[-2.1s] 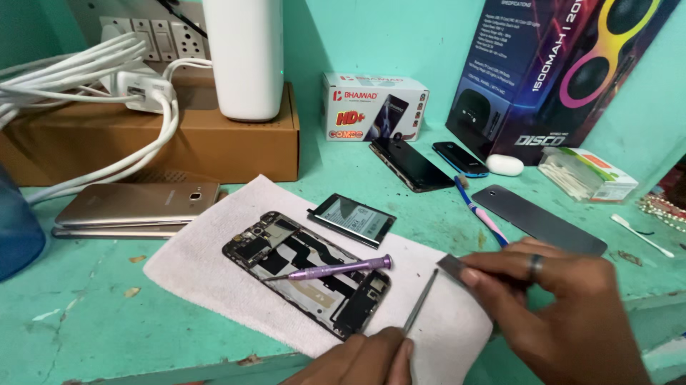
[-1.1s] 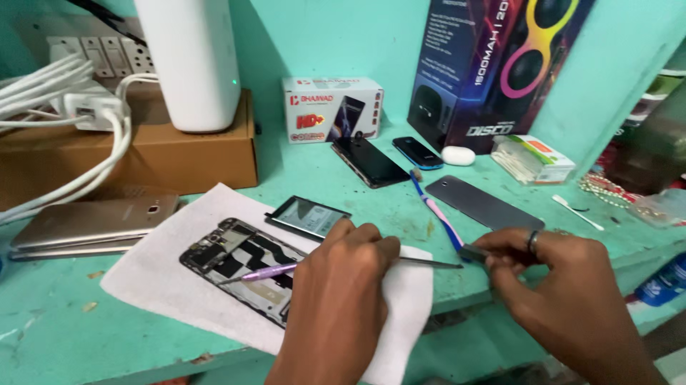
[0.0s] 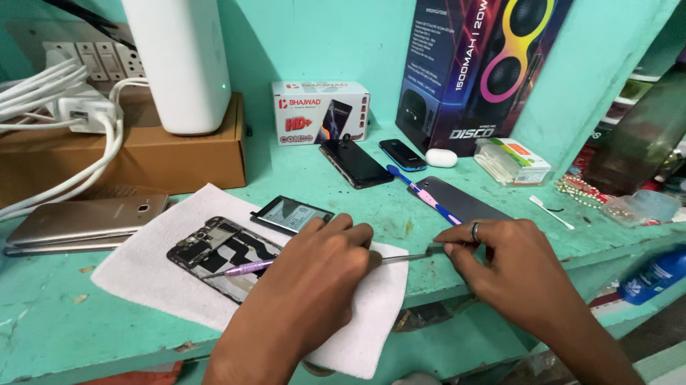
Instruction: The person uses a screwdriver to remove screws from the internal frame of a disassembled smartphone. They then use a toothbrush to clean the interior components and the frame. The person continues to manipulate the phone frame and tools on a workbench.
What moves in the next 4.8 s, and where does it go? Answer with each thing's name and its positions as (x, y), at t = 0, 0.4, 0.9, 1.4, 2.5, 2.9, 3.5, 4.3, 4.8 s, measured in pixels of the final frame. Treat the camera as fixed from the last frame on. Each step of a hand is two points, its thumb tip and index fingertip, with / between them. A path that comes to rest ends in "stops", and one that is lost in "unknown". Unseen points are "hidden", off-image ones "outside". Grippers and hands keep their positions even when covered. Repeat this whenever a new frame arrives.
metal tweezers: (392, 260) (416, 260) (417, 260) (417, 262) (410, 264) (400, 265) (414, 264) stops
left hand: (336, 277)/(353, 276) (404, 258)/(405, 261) (404, 260)/(407, 263) (403, 260)/(407, 262) (408, 267)/(399, 258) (407, 267)/(403, 259) (408, 270)/(396, 259) (409, 266)/(397, 262) (404, 261)/(399, 254)
right hand: (446, 249)/(440, 238) (452, 248)/(446, 238) (465, 249)/(455, 224) (468, 280)/(445, 251) (456, 271)/(438, 255) (464, 282)/(428, 260) (475, 282)/(434, 258) (471, 280)/(444, 264) (482, 288)/(438, 259)

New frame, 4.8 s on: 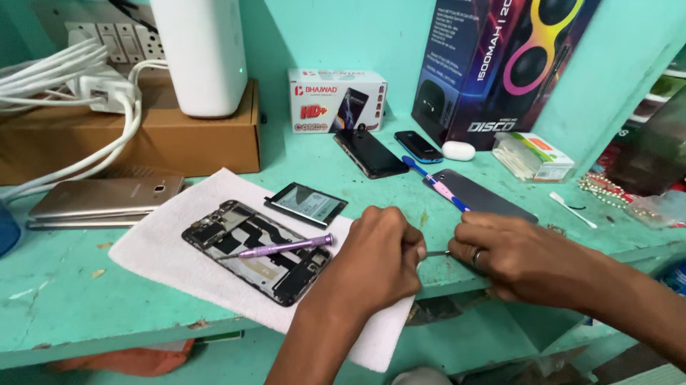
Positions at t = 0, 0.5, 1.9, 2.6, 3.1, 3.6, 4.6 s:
metal tweezers: (431, 253) (432, 255) (435, 238) (440, 233) (435, 232) (438, 232) (439, 237)
left hand: (418, 250)/(413, 244) (405, 256)/(415, 258) (411, 263)/(420, 252) (410, 262)/(420, 253) (410, 259)/(418, 248) (409, 261)/(422, 245) (418, 256)/(425, 249)
right hand: (497, 282)/(452, 250) (489, 270)/(459, 250) (459, 242)/(446, 234) (459, 234)/(454, 226) (451, 214)/(456, 246) (462, 231)/(451, 229) (465, 225)/(456, 235)

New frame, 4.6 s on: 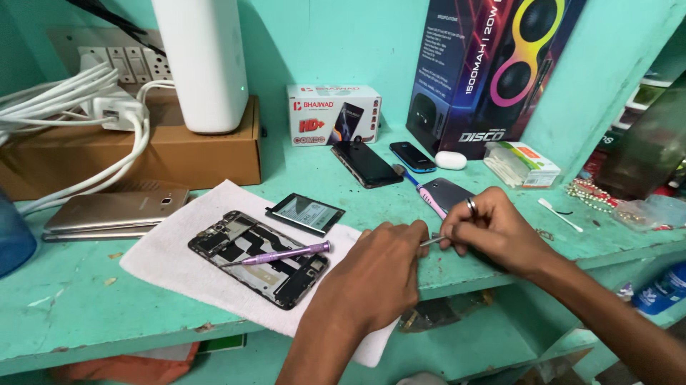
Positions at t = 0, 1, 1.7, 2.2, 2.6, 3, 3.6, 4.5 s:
left hand: (408, 261)/(415, 254) (415, 257)/(419, 250) (406, 256)/(415, 250) (417, 251)/(418, 241) (415, 254)/(412, 257) (416, 251)/(413, 251) (409, 252)/(410, 251) (422, 250)/(411, 247)
right hand: (454, 232)/(445, 241) (451, 249)/(448, 242) (452, 250)/(438, 247) (451, 249)/(438, 241) (447, 251)/(438, 243) (449, 251)/(445, 242) (454, 247)/(440, 239) (448, 240)/(450, 235)

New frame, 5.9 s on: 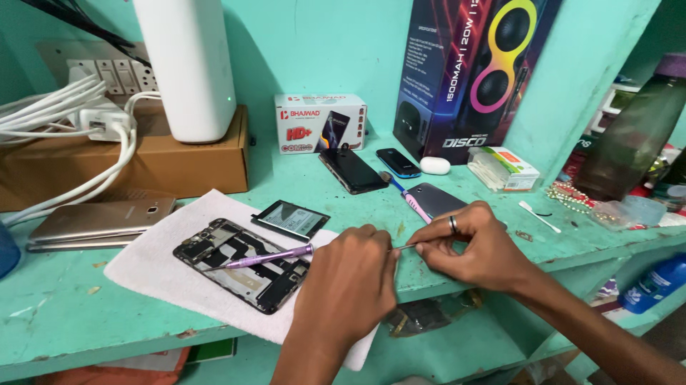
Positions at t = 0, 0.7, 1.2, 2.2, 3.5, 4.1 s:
metal tweezers: (400, 248) (405, 249) (403, 245) (414, 246) stops
left hand: (395, 254)/(380, 262) (398, 253)/(389, 264) (396, 250)/(391, 256) (407, 248)/(391, 266) (387, 272)/(398, 264) (397, 254)/(389, 262)

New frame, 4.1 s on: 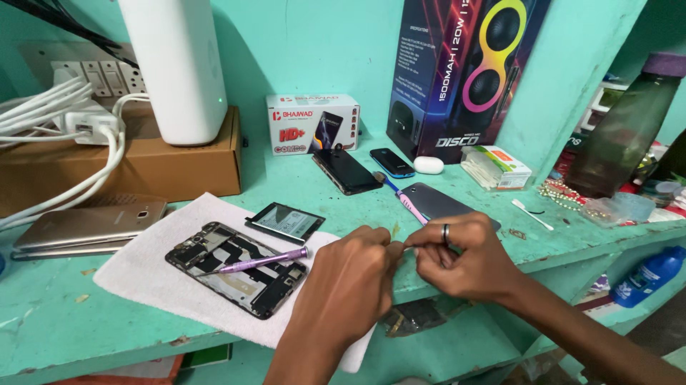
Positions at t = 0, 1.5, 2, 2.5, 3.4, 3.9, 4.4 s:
left hand: (391, 254)/(383, 263) (383, 278)/(398, 263) (381, 278)/(392, 265) (392, 258)/(386, 265) (376, 276)/(385, 249) (378, 278)/(388, 255) (354, 294)/(360, 269)
right hand: (420, 255)/(410, 246) (429, 254)/(433, 252) (428, 250)/(432, 249) (422, 256)/(411, 253) (413, 248)/(399, 212) (407, 254)/(398, 243) (496, 175)/(490, 196)

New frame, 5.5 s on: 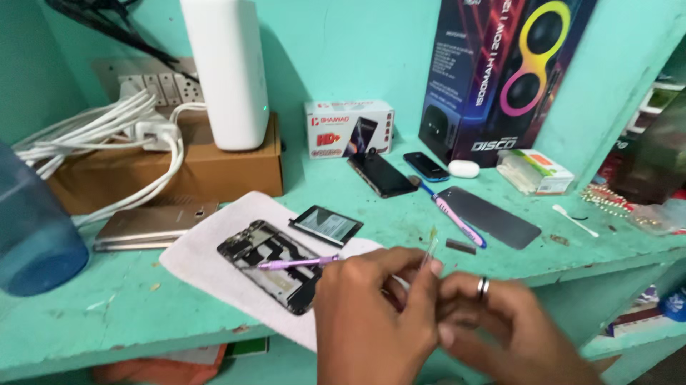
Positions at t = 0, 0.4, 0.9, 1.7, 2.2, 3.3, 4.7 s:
metal tweezers: (427, 260) (367, 327) (403, 231) (379, 206) (417, 222) stops
purple screwdriver: (293, 263) (293, 263) (293, 263) (293, 263) (293, 263) (324, 255) (366, 201)
disassembled smartphone frame: (273, 266) (273, 266) (273, 266) (273, 266) (273, 266) (273, 266) (249, 263)
left hand: (435, 267)/(427, 264) (387, 307)/(378, 299) (274, 280)/(258, 257) (296, 297)/(275, 276) (296, 299)/(283, 277) (319, 307)/(301, 279) (277, 236)/(286, 220)
right hand: (440, 328)/(428, 299) (415, 357)/(413, 321) (439, 263)/(440, 244) (415, 242)/(415, 231) (456, 225)/(455, 218) (343, 246)/(347, 242) (343, 187)/(371, 167)

